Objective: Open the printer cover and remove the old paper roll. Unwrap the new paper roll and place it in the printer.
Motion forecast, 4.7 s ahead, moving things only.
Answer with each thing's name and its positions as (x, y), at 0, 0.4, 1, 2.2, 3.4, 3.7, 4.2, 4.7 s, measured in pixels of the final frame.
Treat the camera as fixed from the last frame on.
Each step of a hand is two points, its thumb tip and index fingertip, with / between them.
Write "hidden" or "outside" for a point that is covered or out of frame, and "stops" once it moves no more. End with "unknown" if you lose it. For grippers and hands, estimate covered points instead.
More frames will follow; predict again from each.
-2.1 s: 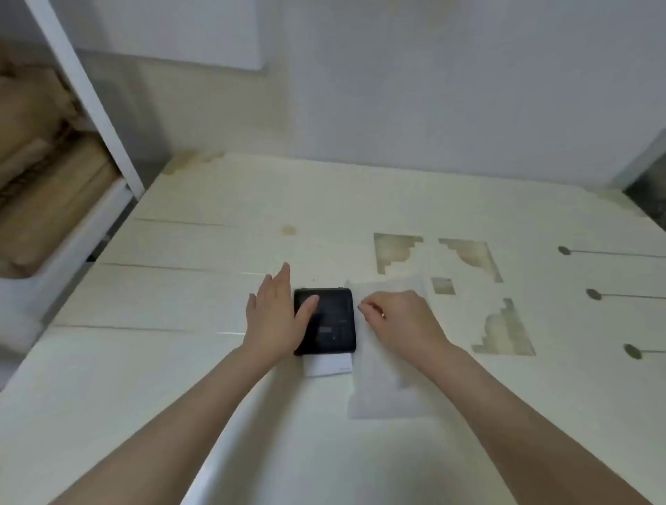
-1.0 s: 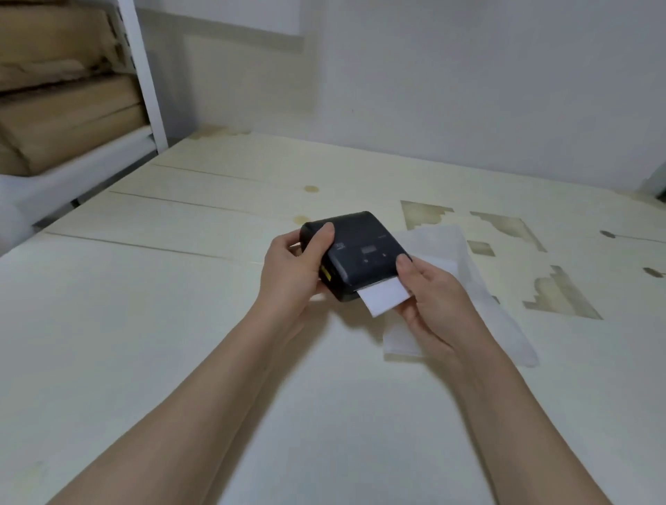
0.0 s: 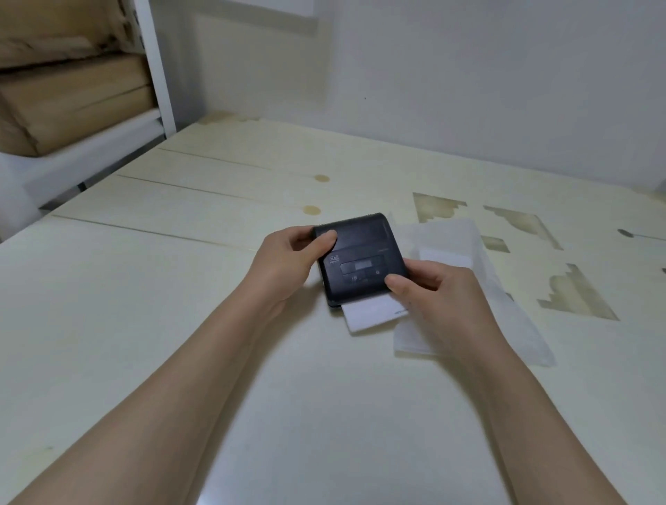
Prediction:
black portable printer: (359, 258) (355, 263) (357, 253) (345, 247) (344, 253) stops
flat white piece of old paper: (374, 312) (371, 315) (359, 296) (359, 296) (632, 342) (658, 343) stops
translucent white wrapping bag: (473, 281) (473, 281) (473, 281) (473, 281) (473, 281) (477, 293) (482, 295) (499, 287)
left hand: (334, 232)/(335, 235) (346, 294)/(339, 222) (339, 209)/(311, 191) (312, 177)/(328, 222) (529, 362)/(526, 322) (511, 340)/(506, 338) (552, 343)/(540, 341) (515, 325)/(502, 332)
right hand: (393, 277)/(384, 261) (386, 275)/(382, 273) (423, 240)/(405, 245) (345, 353)/(350, 257) (596, 326)/(598, 324) (574, 361)/(553, 329) (546, 343)/(541, 346) (586, 337)/(583, 344)

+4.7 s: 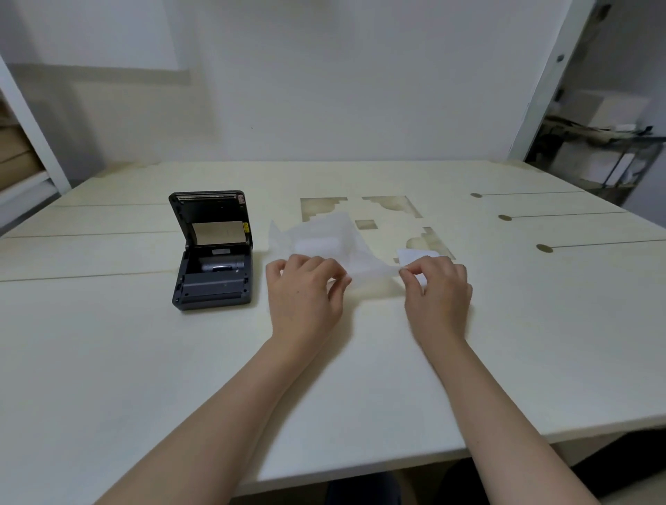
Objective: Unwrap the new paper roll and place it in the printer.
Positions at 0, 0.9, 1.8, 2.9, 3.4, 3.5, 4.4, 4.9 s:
translucent white wrapping bag: (328, 250) (336, 278) (333, 272) (337, 262) (331, 248) (332, 248) (299, 230) (282, 214)
new white paper roll with red print: (316, 248) (316, 248) hidden (334, 276) (336, 269) (338, 271) (343, 224) (336, 222)
left hand: (345, 275)/(340, 283) (308, 238)/(299, 229) (320, 233)/(318, 221) (306, 245)/(306, 222) (352, 302)/(339, 248) (348, 298)/(333, 245) (343, 257)/(306, 207) (320, 215)/(321, 200)
right hand: (407, 273)/(406, 278) (415, 238)/(414, 227) (319, 256)/(357, 208) (346, 252)/(340, 260) (338, 265)/(339, 252) (335, 281)/(337, 258) (354, 231)/(362, 209) (340, 244)/(354, 210)

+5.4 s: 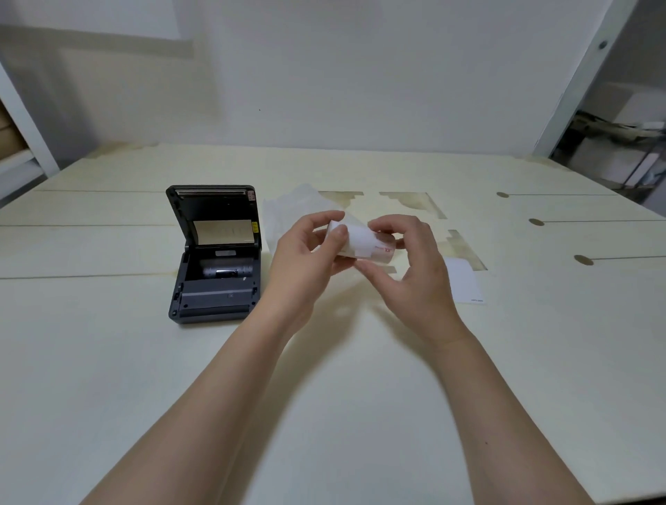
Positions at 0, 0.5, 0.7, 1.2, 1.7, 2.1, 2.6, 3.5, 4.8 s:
new white paper roll with red print: (362, 242) (363, 243) (364, 244) (313, 231) (315, 231) (319, 226) (218, 245) (217, 264) (212, 281)
small white sealing sticker: (362, 251) (363, 254) (363, 255) (385, 237) (349, 277) (350, 275) stops
left hand: (342, 229)/(344, 217) (349, 238)/(354, 215) (352, 238)/(357, 215) (294, 225)/(293, 203) (294, 226)/(292, 206) (297, 220)/(300, 197) (197, 252)/(198, 229) (219, 290)/(210, 250) (184, 319)/(189, 322)
right hand: (357, 260)/(372, 227) (370, 246)/(369, 228) (369, 248)/(365, 231) (399, 232)/(394, 232) (355, 266)/(368, 257) (333, 235)/(339, 198) (238, 255)/(232, 230) (242, 257)/(236, 260) (236, 300)/(233, 305)

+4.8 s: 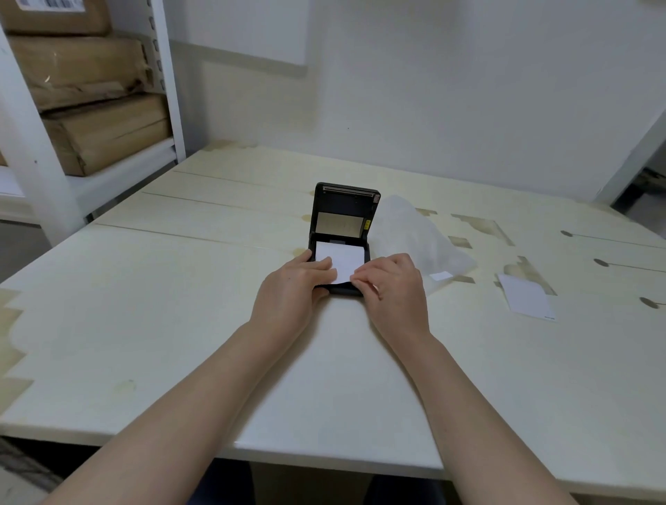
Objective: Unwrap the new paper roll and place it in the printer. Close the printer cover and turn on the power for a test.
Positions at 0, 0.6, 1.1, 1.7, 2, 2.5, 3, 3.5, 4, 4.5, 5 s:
black portable printer: (341, 239) (341, 239) (341, 239) (340, 240) (338, 245) (336, 254) (340, 255) (340, 250) (340, 250) (344, 254) (342, 264)
new white paper roll with red print: (339, 260) (340, 266) (340, 271) (341, 270) (338, 270) (344, 285) (344, 285) (342, 282) (345, 287) (343, 289) (315, 293)
left hand: (313, 287)/(321, 289) (325, 271)/(330, 269) (325, 260)/(321, 250) (326, 261)/(321, 245) (329, 269)/(297, 194) (330, 281)/(329, 246) (319, 288)/(328, 244) (328, 287)/(337, 245) (328, 279)/(337, 245) (317, 277)/(337, 248) (300, 257)/(322, 244)
right hand: (358, 278)/(353, 283) (358, 292)/(353, 294) (362, 265)/(357, 256) (374, 190)/(369, 177) (372, 213)/(363, 206) (365, 270)/(353, 260) (362, 289)/(360, 268) (355, 284)/(354, 284) (358, 292)/(358, 292) (363, 231)/(371, 217) (357, 238)/(369, 239)

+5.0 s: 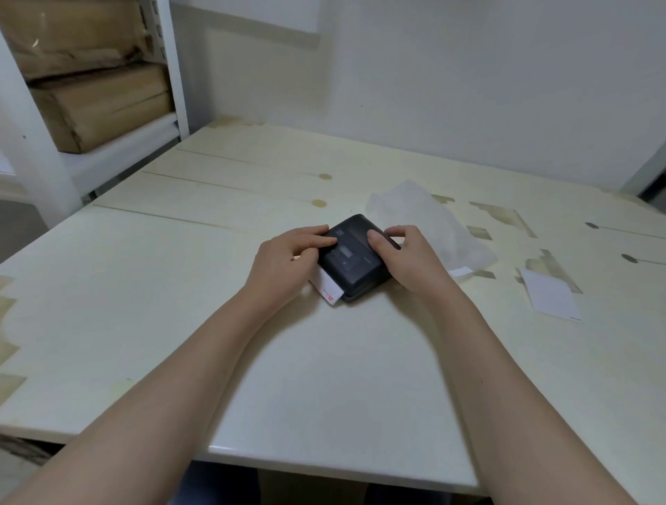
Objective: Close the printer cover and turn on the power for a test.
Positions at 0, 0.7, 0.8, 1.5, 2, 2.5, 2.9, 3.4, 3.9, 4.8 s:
black portable printer: (356, 256) (393, 232) (392, 232) (387, 238) (378, 226) (363, 234) (376, 233) (383, 227) (374, 222) (372, 220)
new white paper roll with red print: (327, 286) (370, 190) (371, 188) (363, 193) (342, 243) (356, 278) (374, 276) (378, 274) (373, 266) (371, 264)
left hand: (311, 248)/(336, 235) (372, 227)/(359, 204) (365, 225)/(359, 201) (362, 214)/(353, 201) (341, 202)/(300, 197) (357, 229)/(319, 217) (366, 251)/(366, 226) (370, 245)/(363, 211) (365, 235)/(334, 195) (364, 233)/(341, 187)
right hand: (373, 229)/(385, 229) (451, 205)/(412, 214) (455, 206)/(412, 214) (465, 209)/(413, 218) (407, 220)/(402, 230) (389, 222)/(400, 226) (419, 213)/(392, 215) (435, 207)/(401, 203) (410, 213)/(386, 207) (397, 235)/(385, 200)

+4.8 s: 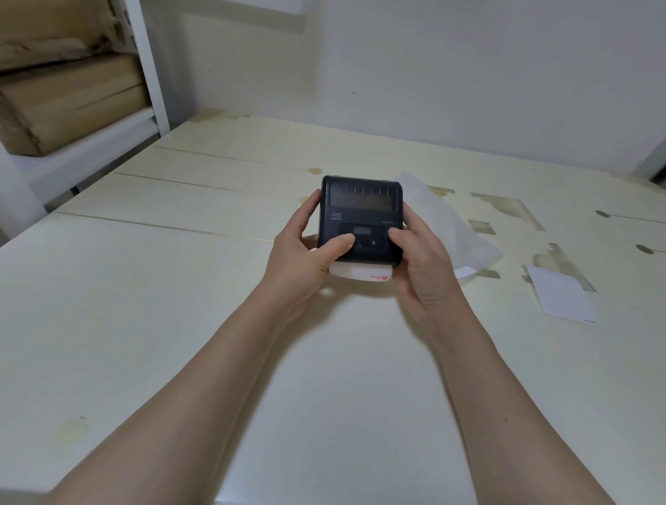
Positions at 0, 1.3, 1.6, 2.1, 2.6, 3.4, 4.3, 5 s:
black portable printer: (361, 221) (364, 216) (364, 216) (364, 216) (364, 216) (363, 209) (332, 207) (323, 220)
new white paper roll with red print: (360, 271) (364, 268) (363, 268) (363, 269) (363, 269) (364, 266) (352, 278) (345, 275)
left hand: (352, 237)/(325, 185) (338, 221)/(327, 185) (337, 221)/(327, 185) (338, 221)/(327, 185) (339, 220)/(328, 183) (336, 209)/(328, 183) (314, 208)/(291, 188) (297, 217)/(295, 204)
right hand: (389, 237)/(375, 198) (379, 242)/(386, 197) (378, 242)/(386, 197) (379, 242)/(387, 197) (380, 242)/(385, 196) (425, 198)/(388, 196) (423, 207)/(399, 213) (407, 216)/(391, 221)

